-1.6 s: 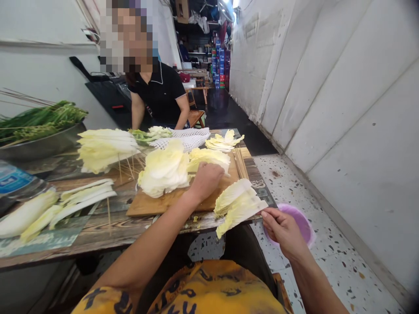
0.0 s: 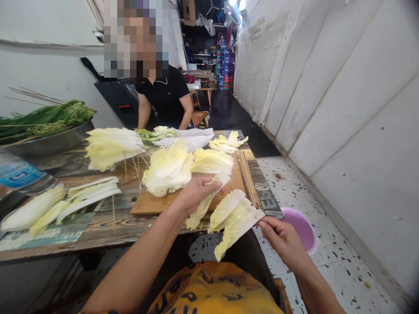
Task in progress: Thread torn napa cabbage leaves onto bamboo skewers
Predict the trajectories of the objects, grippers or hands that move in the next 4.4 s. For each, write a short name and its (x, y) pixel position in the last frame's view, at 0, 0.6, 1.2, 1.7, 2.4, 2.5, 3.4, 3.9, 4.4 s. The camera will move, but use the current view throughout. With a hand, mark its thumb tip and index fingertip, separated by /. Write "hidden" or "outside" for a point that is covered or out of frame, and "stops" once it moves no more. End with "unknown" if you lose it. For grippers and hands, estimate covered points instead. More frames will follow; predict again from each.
bamboo skewer with cabbage leaves: (238, 224) (239, 226) (237, 229) (228, 206) (231, 185) (236, 191) (216, 197) (210, 193) (210, 191)
narrow cabbage leaf: (226, 208) (225, 210) (222, 214) (222, 196) (226, 173) (229, 178) (211, 194) (205, 188) (206, 187)
narrow cabbage leaf: (206, 202) (207, 204) (206, 211) (209, 202) (215, 174) (201, 168) (203, 192) (195, 187) (196, 188)
left hand: (225, 184)/(223, 191) (226, 188)/(225, 195) (229, 196)/(227, 204) (230, 182)/(230, 184) (209, 167)/(210, 167) (190, 158)/(189, 157) (200, 190)/(213, 188) (207, 228)/(210, 205) (212, 227)/(217, 207)
right hand: (259, 223)/(251, 225) (259, 223)/(254, 230) (255, 222)/(251, 231) (246, 203)/(246, 211) (248, 189)/(245, 193) (254, 195)/(251, 200) (230, 221)/(222, 218) (224, 216)/(223, 221) (228, 218)/(223, 222)

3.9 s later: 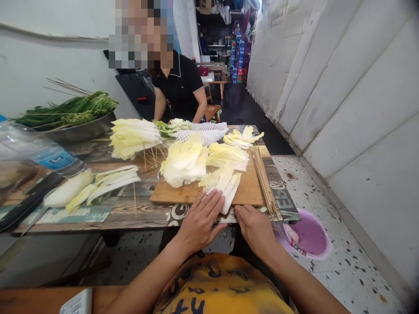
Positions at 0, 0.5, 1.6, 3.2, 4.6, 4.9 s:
bamboo skewer with cabbage leaves: (225, 188) (226, 186) (189, 177) (129, 170) (117, 176) (117, 176)
left hand: (222, 223)/(227, 200) (227, 222)/(233, 203) (160, 212)/(159, 201) (125, 213)/(123, 201) (92, 219)/(78, 207) (127, 214)/(111, 198)
right hand: (239, 213)/(237, 217) (243, 215)/(238, 218) (211, 186)/(211, 183) (138, 180)/(145, 182) (84, 201)/(93, 196) (179, 185)/(177, 186)

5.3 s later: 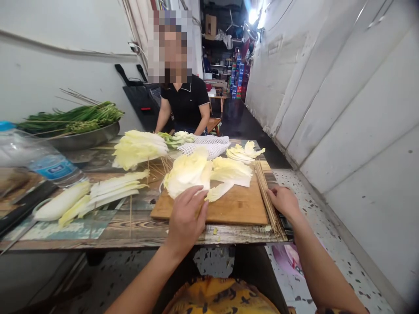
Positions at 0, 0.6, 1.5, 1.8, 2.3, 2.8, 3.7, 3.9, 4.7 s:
bamboo skewer: hidden (278, 155) (241, 227) (242, 235) stops
small cabbage leaf: (219, 191) (229, 190) (211, 241) (206, 240) (210, 241) stops
left hand: (206, 203)/(211, 192) (229, 192)/(227, 192) (223, 222)/(226, 224) (217, 219)/(220, 224) (220, 221)/(222, 228) (220, 220)/(222, 229) (222, 223)/(224, 235) (221, 224)/(224, 236) (220, 222)/(221, 230)
right hand: (269, 189)/(270, 195) (281, 177)/(276, 178) (252, 241)/(243, 228) (262, 251)/(246, 236) (263, 248)/(247, 234) (263, 248)/(248, 234) (260, 248)/(245, 238) stops

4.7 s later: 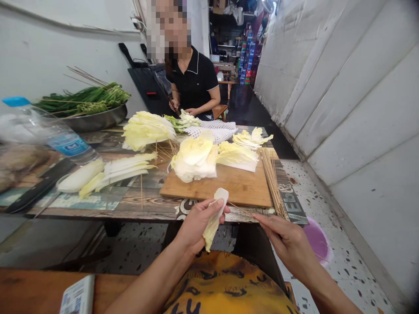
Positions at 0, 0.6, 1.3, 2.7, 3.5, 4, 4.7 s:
bamboo skewer: (249, 213) (248, 213) (248, 212) (248, 214) (244, 215) (246, 214) (241, 252)
small cabbage leaf: (215, 218) (215, 218) (215, 218) (216, 219) (224, 218) (227, 215) (240, 258)
left hand: (225, 200)/(226, 208) (225, 200)/(226, 208) (226, 200)/(225, 209) (227, 203)/(227, 214) (234, 208)/(234, 221) (235, 213)/(238, 214) (238, 252)/(251, 247)
right hand: (264, 226)/(250, 216) (264, 226)/(250, 216) (265, 224)/(251, 215) (262, 222)/(249, 217) (254, 219)/(243, 215) (259, 220)/(250, 218) (258, 250)/(245, 245)

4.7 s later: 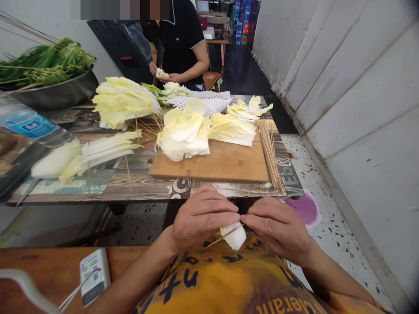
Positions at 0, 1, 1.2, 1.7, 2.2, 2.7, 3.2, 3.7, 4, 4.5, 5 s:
bamboo skewer: (236, 228) (244, 224) (244, 219) (243, 219) (242, 212) (241, 211) (239, 211) (239, 205) (262, 192) (278, 196) (280, 189)
small cabbage leaf: (233, 235) (195, 225) (196, 225) (198, 225) (201, 220) (205, 218) (209, 218) (216, 209) (238, 192) (252, 192) (256, 189)
long cabbage leaf: hidden hidden hidden hidden hidden hidden hidden hidden hidden (241, 134) (234, 150)
left hand: (232, 228)/(245, 224) (199, 218)/(204, 216) (200, 218)/(203, 213) (204, 217)/(207, 213) (211, 209)/(213, 211) (215, 209)/(217, 210) (221, 212)/(223, 216) (227, 206)/(230, 206) (224, 171)/(228, 159) (249, 143)/(253, 140) unknown
right hand: (253, 225)/(239, 222) (263, 227)/(247, 217) (262, 225)/(246, 217) (261, 224)/(246, 216) (262, 221)/(246, 211) (258, 217)/(243, 212) (252, 215)/(237, 216) (249, 210)/(237, 210) (278, 201)/(269, 198) (291, 206)/(283, 202) (294, 205)/(285, 199)

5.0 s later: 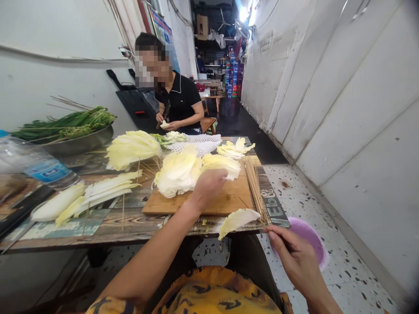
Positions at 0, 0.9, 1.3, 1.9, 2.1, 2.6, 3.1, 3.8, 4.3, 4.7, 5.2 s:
bamboo skewer: (259, 220) (239, 223) stops
small cabbage leaf: (238, 221) (222, 231) (221, 231) (220, 233) stops
long cabbage leaf: (220, 185) (197, 234) (197, 237) (196, 235) (196, 236) (196, 236) (195, 239) (194, 238) stops
right hand: (270, 235)/(264, 230) (256, 235)/(245, 231) (256, 235)/(243, 229) (256, 236)/(245, 233) (255, 236)/(244, 232) (255, 235)/(245, 231) (255, 236)/(245, 232) (254, 236)/(245, 233) (253, 233)/(244, 231) (254, 232)/(245, 231) (256, 234)/(247, 231)

